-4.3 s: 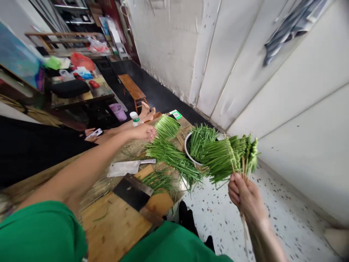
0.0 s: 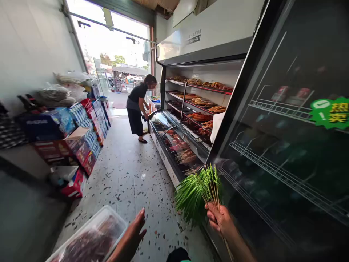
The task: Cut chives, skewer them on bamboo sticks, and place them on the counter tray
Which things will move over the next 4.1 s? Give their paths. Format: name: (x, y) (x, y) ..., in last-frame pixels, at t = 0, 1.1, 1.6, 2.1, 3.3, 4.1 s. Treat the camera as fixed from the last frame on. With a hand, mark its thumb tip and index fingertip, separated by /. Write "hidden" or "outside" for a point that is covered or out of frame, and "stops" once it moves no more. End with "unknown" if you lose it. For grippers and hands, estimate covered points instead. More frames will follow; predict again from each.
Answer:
large bunch of chive skewers: (201, 192) (158, 111) (153, 114) (144, 109) (147, 100) (152, 99)
left hand: (141, 211)/(144, 209) (152, 117)/(153, 118) (145, 118)/(145, 120) (128, 114)/(130, 117) (143, 103)/(144, 105) (149, 98)/(151, 101)
right hand: (209, 201)/(206, 208) (157, 112)/(157, 117) (153, 113)/(153, 118) (143, 108)/(144, 112) (146, 100)/(146, 103) (149, 99)/(149, 102)

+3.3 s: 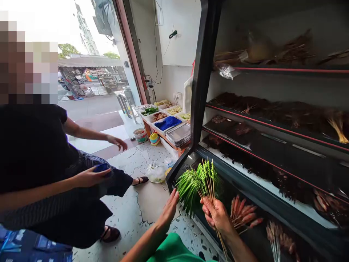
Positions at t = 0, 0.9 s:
large bunch of chive skewers: (199, 185) (189, 146)
left hand: (175, 190)/(175, 187) (177, 144)/(179, 145)
right hand: (204, 198)/(201, 204) (185, 154)/(185, 162)

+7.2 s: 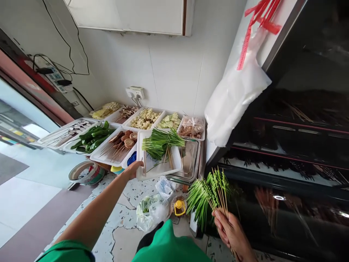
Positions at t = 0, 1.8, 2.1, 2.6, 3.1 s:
large bunch of chive skewers: (212, 194) hidden (200, 183) (207, 181) (203, 181)
small bunch of chive skewers: (171, 138) (175, 140) (181, 137) (185, 140) (184, 142)
left hand: (143, 166)/(143, 162) (181, 146)/(177, 140) (191, 146)/(186, 134) (186, 140)/(183, 129) (146, 157)/(145, 153)

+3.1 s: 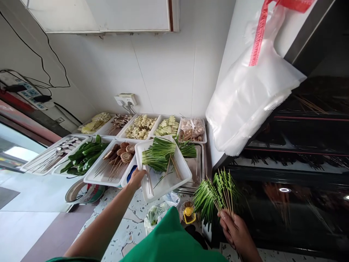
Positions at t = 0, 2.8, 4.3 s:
large bunch of chive skewers: (217, 196) (206, 206) (222, 209)
white plastic tray with chive skewers: (162, 167) (138, 130) (138, 130)
right hand: (222, 211)/(219, 219) (209, 221)/(208, 231) (223, 226)/(221, 237)

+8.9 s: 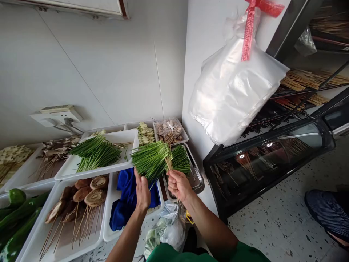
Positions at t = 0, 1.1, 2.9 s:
large bunch of chive skewers: (153, 159) (174, 156) (175, 163)
left hand: (144, 176)/(138, 167) (180, 170)/(166, 166) (167, 193)/(155, 182)
right hand: (170, 171)/(168, 174) (185, 160)/(186, 165) (187, 161)/(191, 166)

